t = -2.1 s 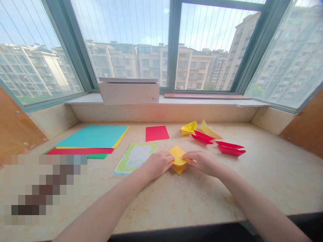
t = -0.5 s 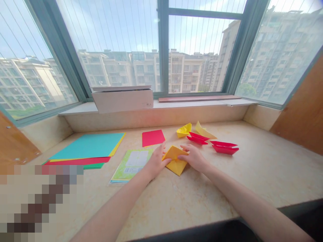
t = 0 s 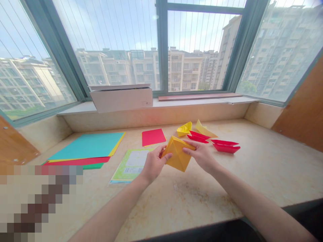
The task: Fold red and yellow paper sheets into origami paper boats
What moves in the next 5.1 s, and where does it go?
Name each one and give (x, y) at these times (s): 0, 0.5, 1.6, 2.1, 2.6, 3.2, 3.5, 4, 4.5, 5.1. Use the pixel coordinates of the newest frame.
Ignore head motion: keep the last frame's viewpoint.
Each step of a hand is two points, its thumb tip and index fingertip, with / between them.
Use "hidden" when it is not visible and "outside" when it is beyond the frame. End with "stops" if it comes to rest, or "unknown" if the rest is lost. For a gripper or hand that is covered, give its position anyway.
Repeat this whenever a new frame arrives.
golden yellow partly folded origami paper: (178, 153) (176, 158) (172, 150) (170, 160) (173, 160) (175, 154) (175, 154) (174, 156) (174, 150) (172, 147)
left hand: (173, 154)/(171, 146) (171, 149)/(170, 148) (168, 149)/(167, 142) (171, 155)/(171, 149) (175, 156)/(175, 153) (172, 156)/(172, 141) (174, 161)/(178, 147) (176, 165)/(180, 154) (171, 156)/(176, 148) (169, 153)/(173, 145)
right hand: (182, 148)/(179, 141) (180, 151)/(176, 144) (179, 159)/(174, 158) (182, 166)/(173, 165) (182, 158)/(180, 159) (187, 158)/(181, 156) (185, 159)/(182, 160) (182, 152)/(181, 157) (187, 153)/(186, 153) (188, 149)/(184, 144)

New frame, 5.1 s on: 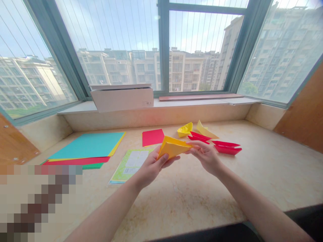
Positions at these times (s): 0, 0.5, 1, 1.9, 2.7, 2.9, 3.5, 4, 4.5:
golden yellow partly folded origami paper: (173, 148) (173, 149) (172, 148) (172, 149) (176, 152) (175, 153) (172, 156) (174, 157) (175, 159)
left hand: (170, 154)/(174, 146) (171, 156)/(174, 142) (171, 159)/(175, 146) (168, 154)/(171, 141) (173, 157)/(176, 152) (174, 156)/(176, 153) (181, 164)/(178, 162) (180, 165)/(179, 165) (182, 170)/(184, 169)
right hand: (189, 150)/(185, 145) (190, 150)/(190, 150) (192, 148)/(191, 145) (191, 151)/(190, 150) (187, 155)/(181, 147) (187, 152)/(181, 150) (183, 156)/(179, 154) (180, 160)/(178, 159) (180, 158)/(184, 167)

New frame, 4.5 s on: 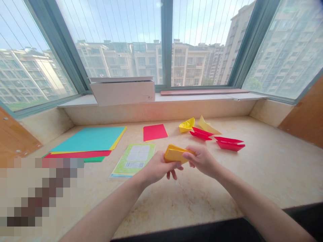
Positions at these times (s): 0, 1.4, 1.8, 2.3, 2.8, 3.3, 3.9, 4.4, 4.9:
golden yellow partly folded origami paper: (176, 154) (173, 149) (175, 150) (176, 152) (177, 149) (173, 147) (177, 154) (179, 147) (177, 146)
left hand: (184, 165)/(185, 164) (182, 159)/(174, 139) (178, 159)/(172, 138) (171, 154)/(173, 137) (175, 159)/(176, 138) (180, 158)/(175, 146) (182, 161)/(181, 160) (183, 158)/(181, 148) (183, 159)/(179, 147)
right hand: (181, 153)/(186, 162) (178, 156)/(174, 159) (180, 155)/(178, 162) (185, 155)/(179, 141) (188, 154)/(179, 149) (184, 154)/(178, 145) (180, 152)/(179, 153) (184, 144)/(181, 143) (184, 145)/(182, 141)

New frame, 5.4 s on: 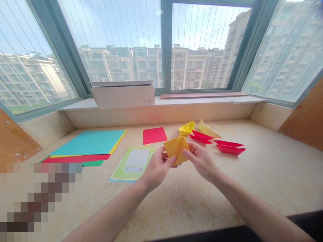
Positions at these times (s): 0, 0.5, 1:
golden yellow partly folded origami paper: (177, 149) (176, 163) (180, 166)
left hand: (181, 156)/(176, 149) (181, 163)/(178, 159) (183, 161)/(179, 159)
right hand: (182, 151)/(179, 147) (179, 160)/(182, 166) (180, 156)/(182, 166)

